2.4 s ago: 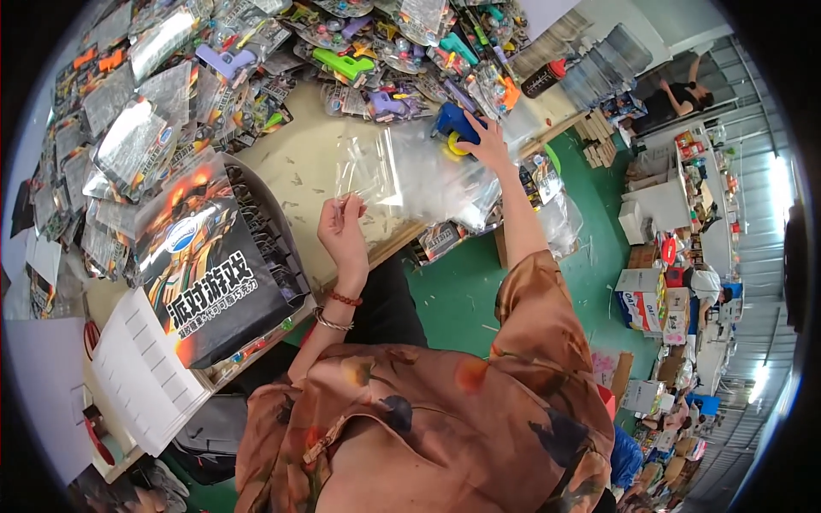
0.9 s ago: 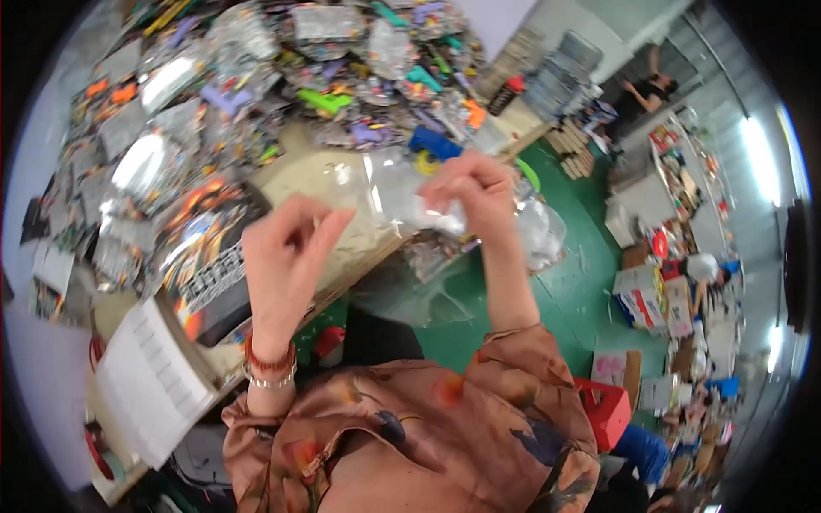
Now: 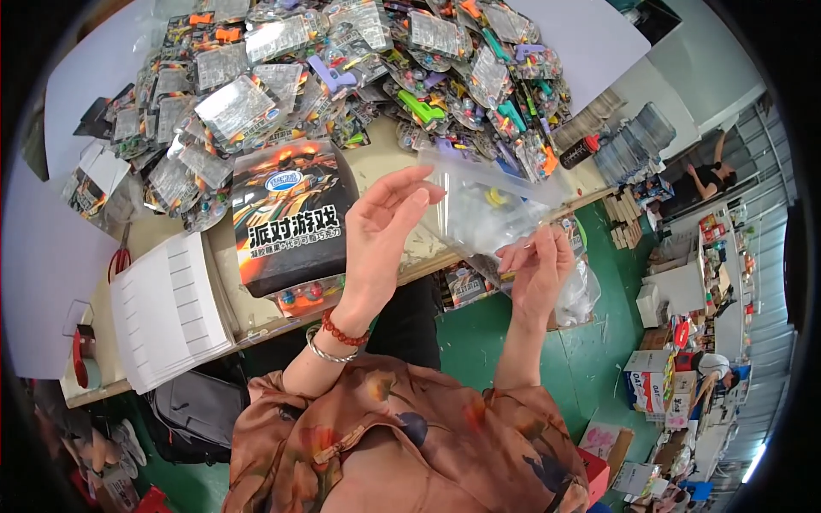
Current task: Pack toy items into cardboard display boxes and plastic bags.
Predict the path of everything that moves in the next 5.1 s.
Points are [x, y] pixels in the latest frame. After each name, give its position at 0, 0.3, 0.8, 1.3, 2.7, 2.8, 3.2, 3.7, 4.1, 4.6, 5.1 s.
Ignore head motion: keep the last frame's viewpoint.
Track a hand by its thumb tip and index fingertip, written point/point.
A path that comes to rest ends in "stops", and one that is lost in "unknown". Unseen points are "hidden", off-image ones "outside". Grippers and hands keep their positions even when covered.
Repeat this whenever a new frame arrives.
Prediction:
clear plastic bag: [485, 205] [467, 240] [462, 266] [463, 253] [468, 245] [469, 247] [493, 251] [476, 250] [483, 257] [455, 260] [480, 261]
left hand: [419, 191]/[427, 174] [408, 192]/[414, 185] [424, 208]/[428, 197] [443, 247]/[445, 235] [425, 207]/[427, 204] [429, 206]/[430, 207] [448, 209]/[447, 206] [464, 225]/[465, 216] [460, 227]/[459, 222] [451, 224]/[459, 208] [467, 231]/[476, 212]
right hand: [541, 228]/[531, 250] [513, 246]/[504, 262] [486, 233]/[497, 184] [488, 250]/[489, 246] [487, 206]/[488, 210] [488, 211]/[488, 215] [495, 225]/[497, 215] [489, 236]/[488, 207] [509, 227]/[510, 206] [479, 234]/[474, 204] [490, 227]/[494, 205]

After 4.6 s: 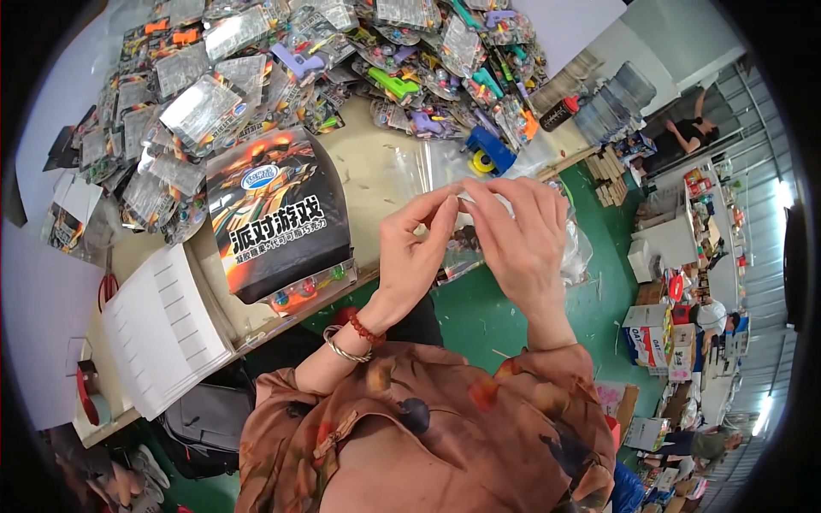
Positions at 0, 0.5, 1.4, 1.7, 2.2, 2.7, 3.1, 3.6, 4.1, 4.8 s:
clear plastic bag: [462, 244] [487, 242] [432, 408] [347, 466] [372, 220] [271, 382] [243, 278] [247, 256] [219, 250] [272, 216]
left hand: [455, 205]/[461, 187] [470, 210]/[479, 189] [316, 372]/[340, 364] [179, 383]/[188, 348] [345, 320]/[246, 226] [213, 397]/[219, 389] [193, 279]/[193, 288] [191, 240]/[166, 233] [185, 231]/[162, 222] [215, 188]/[188, 178]
right hand: [486, 215]/[480, 183] [495, 206]/[500, 182] [405, 288]/[359, 240] [321, 358]/[316, 338] [391, 181]/[429, 159] [278, 309]/[291, 288] [259, 189]/[272, 187] [257, 161]/[272, 139] [225, 110]/[217, 98] [213, 121]/[213, 127]

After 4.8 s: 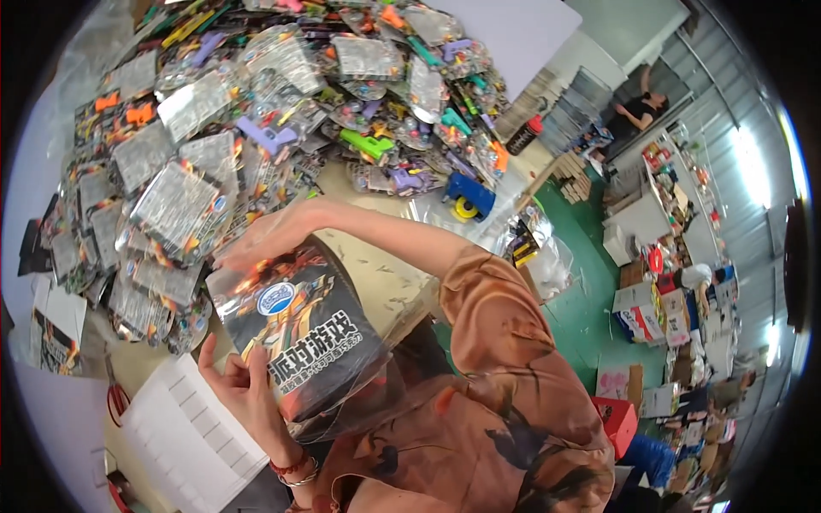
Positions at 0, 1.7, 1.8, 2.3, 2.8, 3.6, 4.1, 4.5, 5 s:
clear plastic bag: [327, 366] [386, 369] [392, 361] [385, 384] [427, 396] [440, 398] [443, 413] [440, 414] [453, 406]
left hand: [255, 350]/[213, 339] [313, 384]/[273, 360] [327, 395]/[289, 370] [352, 427]/[322, 401] [359, 426]/[329, 402] [373, 421]/[337, 398] [373, 415]/[337, 394] [362, 410]/[334, 393] [358, 418]/[334, 403]
right hand: [226, 278]/[213, 264] [672, 323]/[672, 297] [639, 298]/[629, 278] [513, 354]/[510, 328] [641, 332]/[622, 308] [454, 364]/[438, 293] [429, 393]/[412, 342] [425, 392]/[407, 352] [656, 268]/[648, 244]

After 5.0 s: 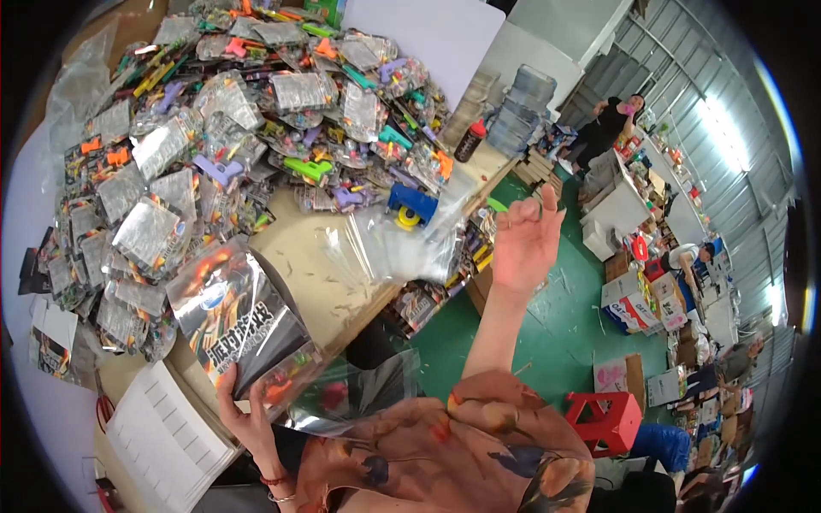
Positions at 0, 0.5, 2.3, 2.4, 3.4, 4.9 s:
clear plastic bag: [346, 391] [343, 402] [321, 464] [322, 463] [344, 478] [336, 472]
left hand: [253, 392]/[231, 375] [256, 388]/[239, 373] [276, 446]/[216, 453] [276, 452]/[222, 455] [324, 475]/[321, 470] [333, 476]/[330, 470]
right hand: [538, 217]/[520, 193] [308, 343]/[302, 336] [322, 427]/[322, 421] [322, 427]/[322, 421] [356, 480]/[334, 465] [346, 474]/[339, 470]

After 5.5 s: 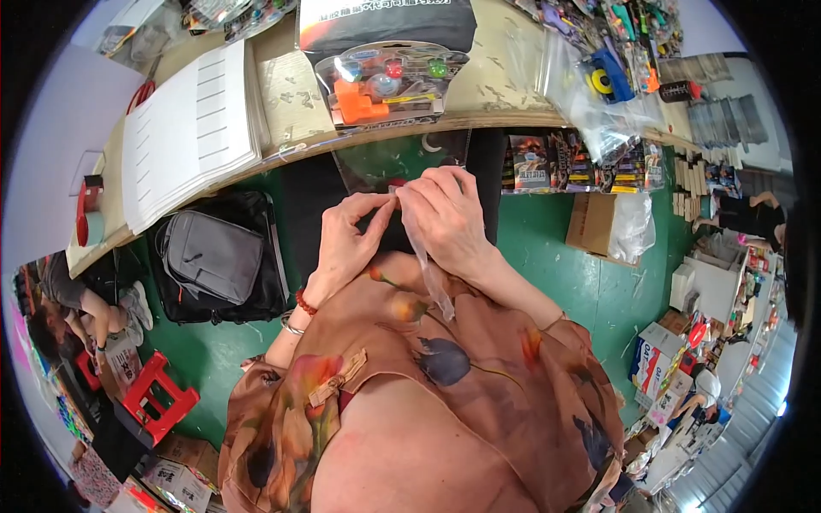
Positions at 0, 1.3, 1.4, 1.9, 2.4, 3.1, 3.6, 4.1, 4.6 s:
clear plastic bag: [408, 182] [417, 189] [420, 189] [419, 184] [408, 184] [420, 160] [416, 146] hidden hidden
black printed display box of toys: [389, 45] [389, 45] [389, 45] [389, 45] [389, 45] [402, 49] [412, 37] [410, 48] [621, 235]
left hand: [387, 207]/[391, 198] [366, 236]/[385, 224] [364, 228]/[384, 216] [360, 219]/[380, 206] [376, 215]/[367, 207] [367, 157]/[365, 145] [336, 114]/[338, 107] [360, 79]/[363, 69] [576, 214]/[583, 167]
right hand: [412, 209]/[408, 190] [479, 175]/[472, 153] [491, 196]/[486, 164] [441, 215]/[442, 209] [436, 197]/[438, 194] [466, 147]/[467, 136] [473, 131]/[478, 124] [523, 75]/[500, 78] [619, 225]/[613, 213]

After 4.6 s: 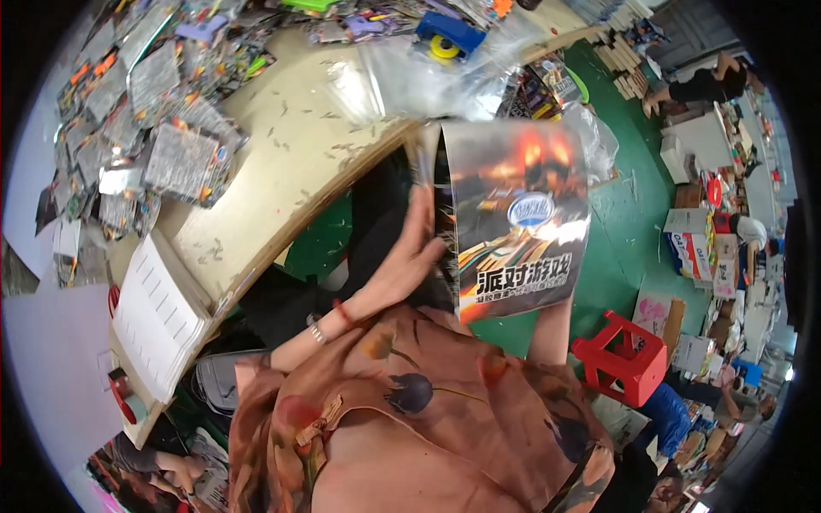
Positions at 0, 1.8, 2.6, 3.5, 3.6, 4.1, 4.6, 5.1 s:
black printed display box of toys: [503, 218] [477, 139] [454, 144] [435, 155] stops
left hand: [427, 245]/[407, 191] [432, 193]/[438, 187] [331, 220]/[334, 208] [271, 265]/[271, 251] [239, 280]/[238, 268] [154, 334]/[130, 334] [54, 284]/[53, 282] [46, 292]/[49, 290]
right hand: [516, 191]/[506, 179] [448, 162]/[479, 160] [456, 162]/[483, 163] [445, 244]/[443, 230] [418, 202]/[418, 180] [145, 298]/[142, 292] [152, 174]/[151, 172] [166, 218]/[167, 217]

